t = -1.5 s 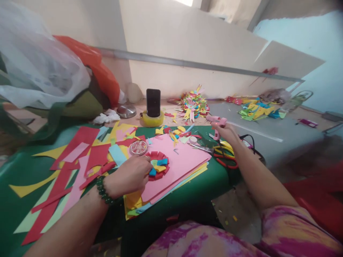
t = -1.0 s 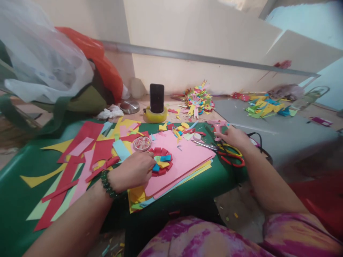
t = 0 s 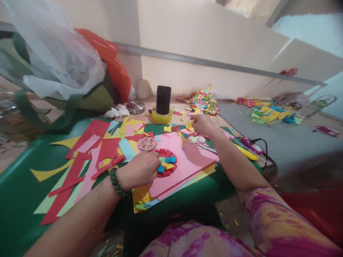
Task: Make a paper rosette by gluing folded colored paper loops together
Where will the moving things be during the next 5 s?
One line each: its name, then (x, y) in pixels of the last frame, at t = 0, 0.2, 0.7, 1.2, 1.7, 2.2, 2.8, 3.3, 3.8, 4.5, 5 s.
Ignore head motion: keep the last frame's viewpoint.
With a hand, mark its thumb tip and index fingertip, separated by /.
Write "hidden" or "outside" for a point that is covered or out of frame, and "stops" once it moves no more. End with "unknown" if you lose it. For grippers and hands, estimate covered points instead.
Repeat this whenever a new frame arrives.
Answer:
yellow paper loop: (189, 126) (186, 120) (165, 151) (165, 155) (166, 155) (168, 155) (168, 153) (167, 145) (167, 154) (167, 152) (166, 155)
left hand: (154, 167)/(153, 174) (154, 167)/(152, 174) (155, 166)/(155, 173) (156, 166)/(155, 172) (155, 166)/(163, 163) (156, 166)/(165, 162) (155, 166)/(163, 162) (155, 166)/(159, 168) (155, 166)/(162, 163) (154, 167)/(164, 162) (154, 167)/(165, 161)
right hand: (193, 124)/(189, 121) (191, 121)/(186, 119) (170, 151)/(168, 152) (171, 156)/(169, 158) (171, 155)/(169, 158) (170, 150)/(170, 151) (171, 152)/(169, 149) (171, 143)/(170, 139) (170, 152)/(166, 145) (170, 148)/(167, 142) (169, 152)/(166, 147)

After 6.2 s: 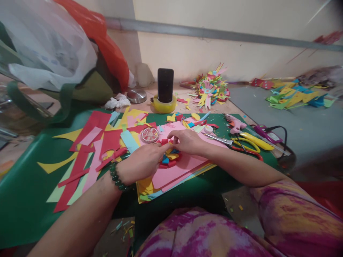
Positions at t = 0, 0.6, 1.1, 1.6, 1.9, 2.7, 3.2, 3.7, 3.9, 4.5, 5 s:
left hand: (158, 157)/(170, 149) (159, 156)/(167, 153) (158, 157)/(165, 156) (157, 156)/(158, 161) (157, 154)/(163, 154) (159, 155)/(164, 153) (158, 155)/(164, 152) stops
right hand: (170, 146)/(167, 139) (171, 144)/(168, 138) (173, 145)/(167, 149) (174, 145)/(168, 150) (173, 146)/(168, 152) (176, 138)/(170, 143) (171, 140)/(170, 139) (169, 142)/(170, 142) (168, 142)/(168, 140) (172, 144)/(166, 135) (171, 143)/(168, 137)

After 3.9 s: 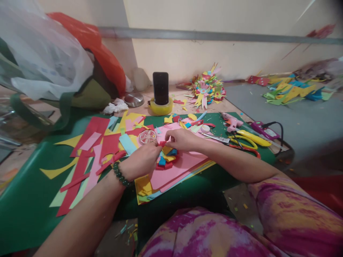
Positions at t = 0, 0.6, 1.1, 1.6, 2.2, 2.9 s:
right hand: (166, 144)/(166, 142) (170, 145)/(163, 137) (169, 144)/(165, 139) (169, 148)/(167, 151) (168, 140)/(168, 139) (231, 129)/(231, 134)

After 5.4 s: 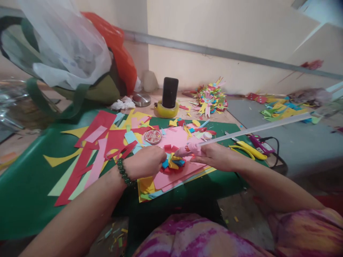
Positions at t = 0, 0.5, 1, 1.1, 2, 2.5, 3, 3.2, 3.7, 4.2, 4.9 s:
pink hot glue gun: hidden hidden (199, 144) (202, 139) (229, 125) stops
blue paper loop: (191, 130) (191, 130) (191, 130) (191, 130) (191, 130) (192, 129) (206, 119) (181, 142) (174, 153) stops
left hand: (158, 161)/(159, 167) (159, 162)/(160, 167) (159, 162)/(161, 167) (159, 162)/(160, 168) (157, 161)/(160, 167) (158, 159)/(160, 165) (158, 159)/(159, 167) (160, 160)/(162, 166) (161, 159)/(167, 157) stops

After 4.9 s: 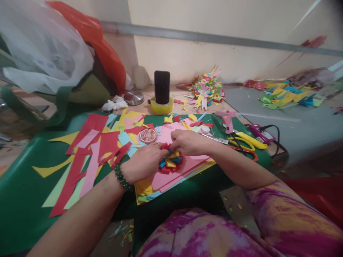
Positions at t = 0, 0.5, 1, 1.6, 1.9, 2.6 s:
multicolored paper rosette: (170, 158) (169, 159) (169, 158) (168, 165) (169, 164) (162, 152)
blue paper loop: (170, 151) (171, 152) (171, 150) (173, 160) (175, 159) (166, 147)
left hand: (160, 158)/(165, 159) (155, 156)/(161, 153) (155, 156)/(161, 154) (154, 155)/(161, 152) (159, 157)/(162, 157) (149, 145)/(158, 146)
right hand: (177, 148)/(171, 153) (174, 151)/(170, 153) (175, 141)/(169, 144) (179, 155)/(176, 149) (186, 170)/(180, 160) (263, 131)/(258, 137)

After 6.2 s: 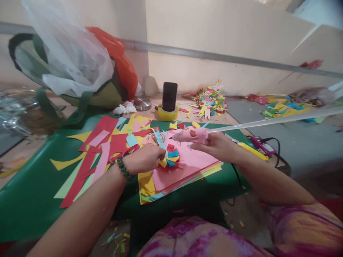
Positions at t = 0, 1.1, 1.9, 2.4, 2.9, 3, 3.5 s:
pink hot glue gun: (193, 135) (230, 128) stops
yellow paper loop: (173, 126) (173, 126) (173, 126) (172, 126) (172, 126) (174, 126) (172, 139)
right hand: (191, 144)/(180, 140) (227, 136)/(236, 143) (182, 125)/(182, 125) (172, 127)/(164, 123) (177, 128)/(166, 126) (177, 126)/(169, 125) (174, 136)/(176, 133)

